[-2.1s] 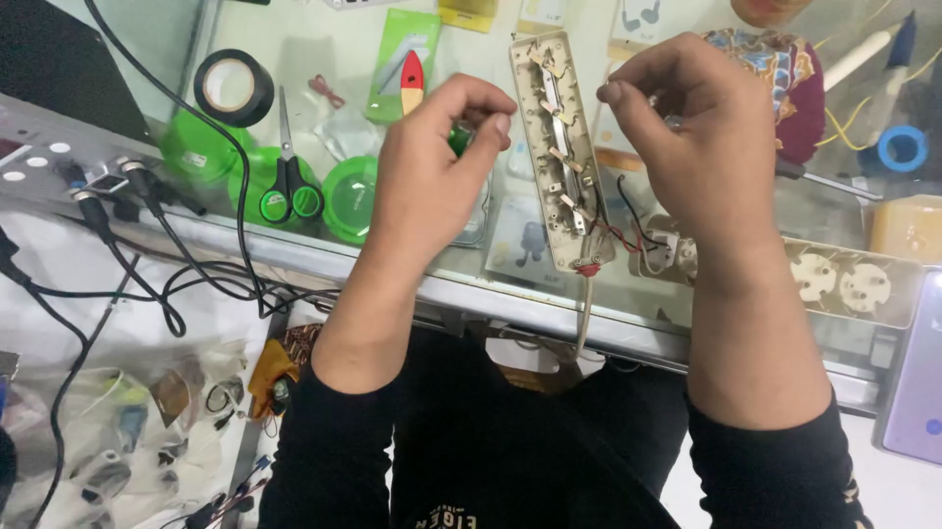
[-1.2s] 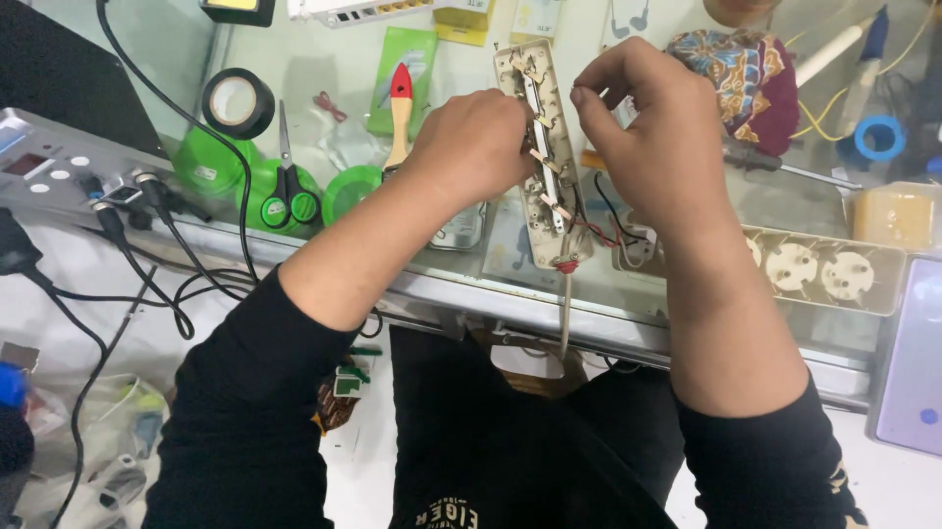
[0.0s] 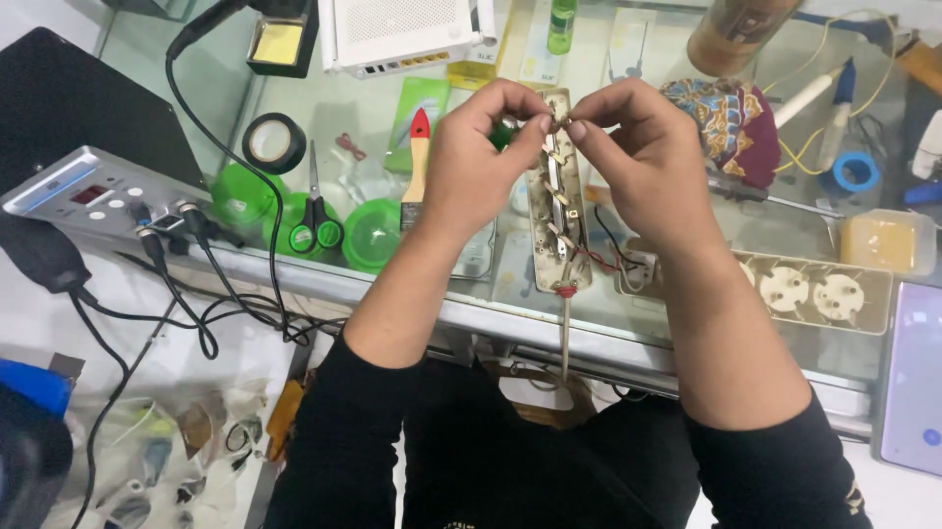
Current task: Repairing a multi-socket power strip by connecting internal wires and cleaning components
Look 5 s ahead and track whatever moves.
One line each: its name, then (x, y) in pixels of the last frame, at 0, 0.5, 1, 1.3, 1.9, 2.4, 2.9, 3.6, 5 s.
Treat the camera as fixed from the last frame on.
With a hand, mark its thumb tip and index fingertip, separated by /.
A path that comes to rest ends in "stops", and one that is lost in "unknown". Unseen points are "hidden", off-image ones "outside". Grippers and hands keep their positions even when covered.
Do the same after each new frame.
green-handled screwdriver: (500, 134) (501, 154) (513, 163) (504, 155) (510, 158) (513, 164) (510, 163) (501, 150) (510, 215)
left hand: (544, 122)/(543, 123) (528, 143)/(547, 127) (543, 148)/(556, 123) (543, 143)/(551, 130) (544, 147)/(540, 129) (545, 156)/(528, 132) (541, 158)/(527, 133) (544, 150)/(528, 125) (537, 221)/(539, 208)
right hand: (572, 123)/(578, 122) (555, 141)/(550, 129) (558, 140)/(568, 131) (560, 139)/(564, 123) (555, 132)/(555, 131) (565, 135)/(558, 134) (559, 135)/(554, 133) (546, 147)/(540, 138) (586, 201)/(544, 204)

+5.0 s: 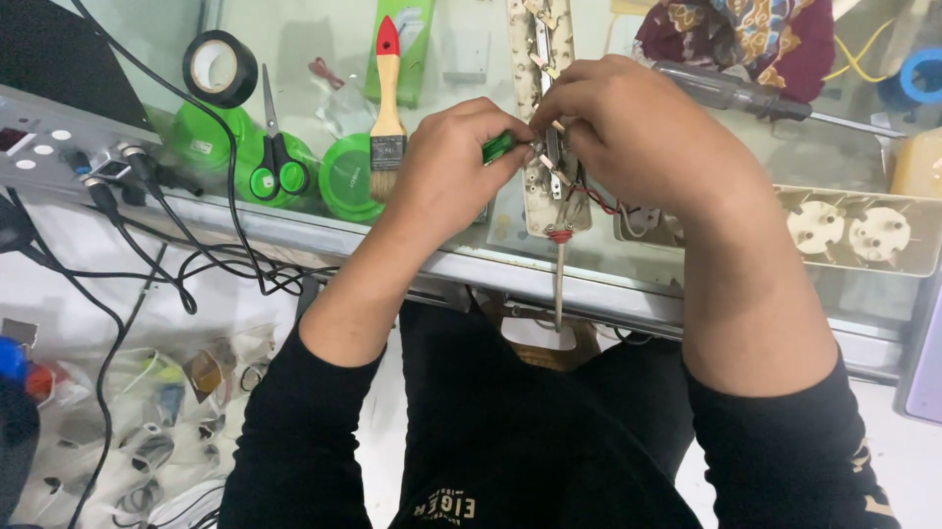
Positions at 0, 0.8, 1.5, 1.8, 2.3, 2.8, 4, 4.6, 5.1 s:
green-handled screwdriver: (497, 147) (502, 143) (482, 92) (470, 103) (473, 113) (498, 141) hidden (536, 79) (549, 84)
power strip base with metal contacts: (549, 115) (546, 116) (541, 119) (542, 120) (545, 122) (546, 123) (541, 132) (543, 144) (554, 173)
left hand: (529, 153)/(531, 137) (528, 156)/(526, 139) (488, 54)/(494, 17) (464, 69)/(462, 78) (484, 99)/(481, 94) (532, 149)/(512, 133) (540, 82)/(549, 50) (564, 92)/(519, 63) (593, 90)/(535, 80)
right hand: (586, 125)/(535, 132) (589, 131)/(529, 145) (576, 125)/(540, 148) (583, 123)/(539, 148) (584, 126)/(541, 145) (573, 125)/(553, 144) (529, 132)/(528, 119) (553, 111)/(542, 97) (564, 111)/(572, 122)

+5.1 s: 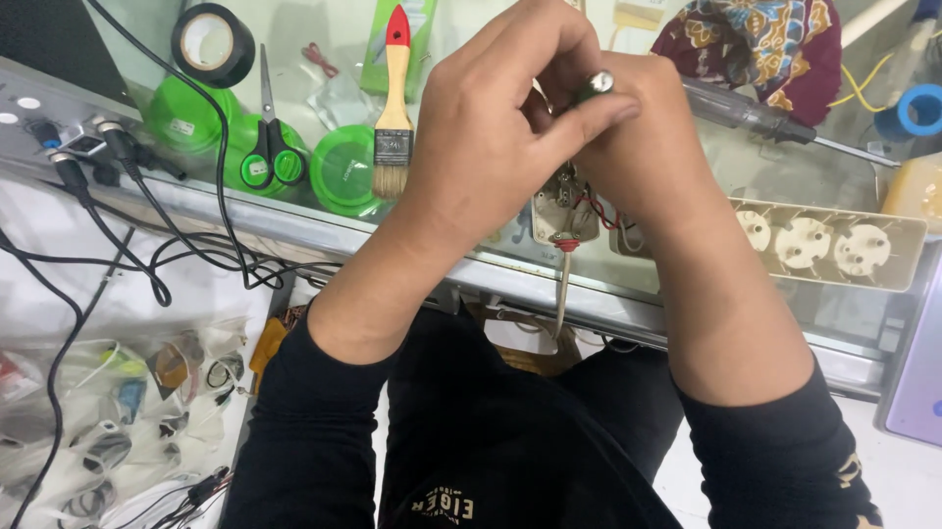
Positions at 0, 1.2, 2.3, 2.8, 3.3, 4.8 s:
green-handled screwdriver: (592, 88) (643, 63) hidden hidden hidden (541, 30)
power strip base with metal contacts: (565, 179) (560, 124) (565, 203) stops
left hand: (636, 98)/(577, 83) (547, 143)/(565, 84) (606, 113)/(676, 55) (640, 74)/(589, 72) (590, 67)/(601, 111) (560, 41)/(555, 42)
right hand: (581, 117)/(590, 129) (611, 94)/(608, 91) (604, 126)/(603, 135) (598, 143)/(587, 156) (627, 139)/(639, 167) (594, 131)/(602, 128)

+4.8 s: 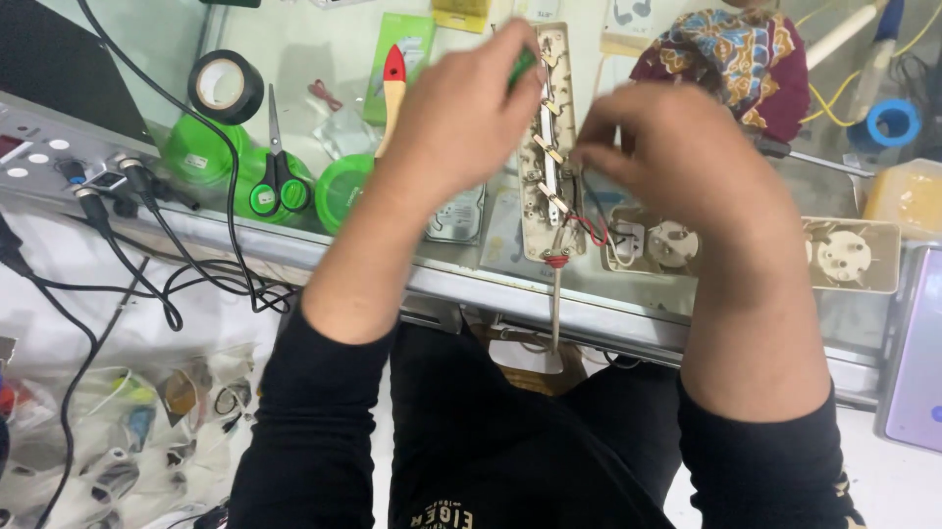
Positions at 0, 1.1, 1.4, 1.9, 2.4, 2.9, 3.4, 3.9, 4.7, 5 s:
green-handled screwdriver: (521, 66) (527, 91) (542, 18) (598, 54) (597, 57) (598, 134) (574, 114) (551, 122) (481, 70) (515, 84)
left hand: (539, 76)/(535, 77) (552, 90)/(525, 75) (540, 25)/(593, 44) (594, 62)/(639, 43) (597, 68)/(638, 40) (640, 134)/(658, 98) (626, 121)/(579, 97) (613, 124)/(559, 109) (508, 39)/(518, 69) (536, 78)/(542, 81)
right hand: (576, 155)/(584, 152) (570, 171)/(567, 170) (571, 180)/(565, 176) (581, 178)/(601, 178) (586, 180)/(588, 171) (593, 170)/(575, 135) (583, 164)/(629, 176) (605, 164)/(629, 179) (565, 187)/(563, 179) (574, 188)/(578, 183)

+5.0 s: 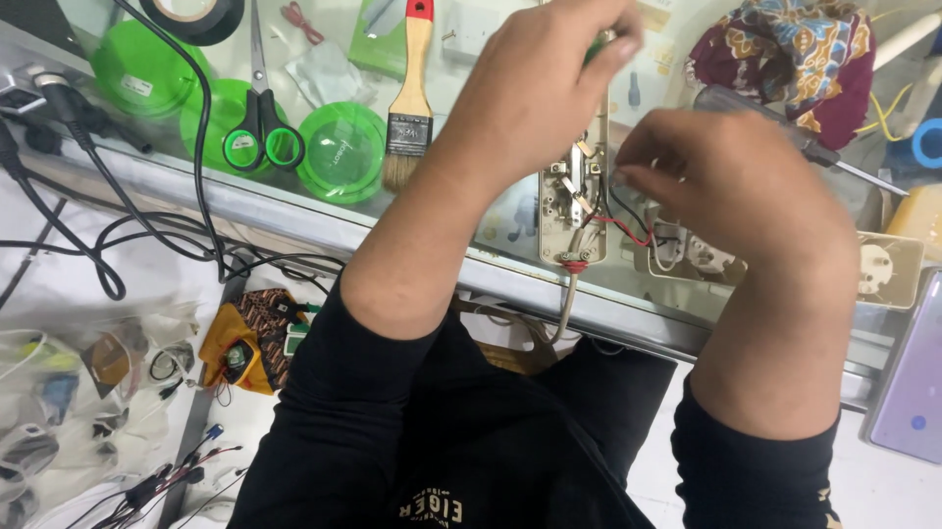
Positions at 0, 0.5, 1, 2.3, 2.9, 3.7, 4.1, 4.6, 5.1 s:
green-handled screwdriver: (596, 49) hidden hidden hidden hidden (580, 162) (579, 162) hidden hidden
power strip socket cover: (739, 262) (739, 262) (739, 262) (739, 262) (739, 262) (739, 262) (761, 256) (760, 258) (759, 264)
short black wire: (627, 209) (614, 219) (609, 205) (616, 214) (613, 209) (611, 203) (618, 201) (615, 212) (621, 236)
left hand: (626, 45)/(629, 50) (596, 84)/(577, 79) (533, 89)/(570, 80) (615, 191)/(600, 172) (592, 180)/(601, 176) (592, 170)/(598, 166) (591, 168)/(597, 165) (593, 169)/(594, 164) (595, 161)/(594, 156)
right hand: (627, 179)/(630, 173) (597, 188)/(624, 207) (624, 191)/(625, 209) (622, 191)/(636, 207) (643, 194)/(625, 206) (637, 194)/(625, 193) (650, 197)/(618, 194) (630, 201)/(633, 207) (639, 227)/(633, 242)

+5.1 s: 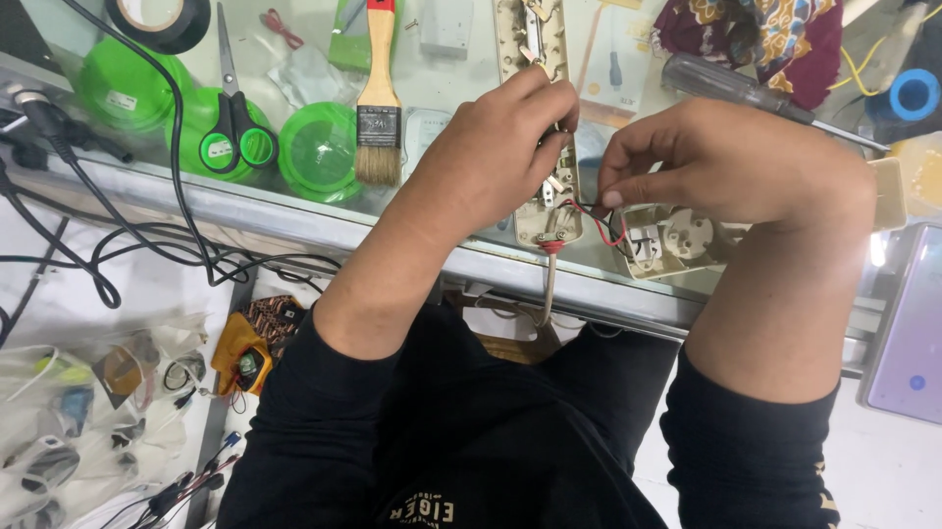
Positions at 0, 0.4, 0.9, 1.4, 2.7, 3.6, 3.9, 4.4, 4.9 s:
power strip base with metal contacts: (542, 122) (544, 126) (559, 132) (558, 127) (547, 129) (544, 135) (545, 139) (548, 136) (553, 134)
power strip socket cover: (737, 228) (741, 229) (748, 232) (741, 233) (777, 213) (764, 217) (752, 220) stops
short black wire: (596, 209) (596, 202) (599, 185) (599, 186) (575, 201) (590, 190) (573, 204) (596, 177) (596, 177)
left hand: (562, 136)/(561, 130) (565, 143)/(569, 140) (579, 146)/(587, 139) (573, 130)/(571, 125) (563, 114)/(559, 112) (545, 89)/(545, 87) stops
right hand: (610, 198)/(607, 213) (620, 183)/(611, 202) (617, 145)/(605, 171) (612, 175)/(608, 183) (581, 221)/(587, 200) (600, 188)/(593, 175) (582, 196)/(581, 210) (664, 168)/(640, 148) (713, 237)/(701, 203)

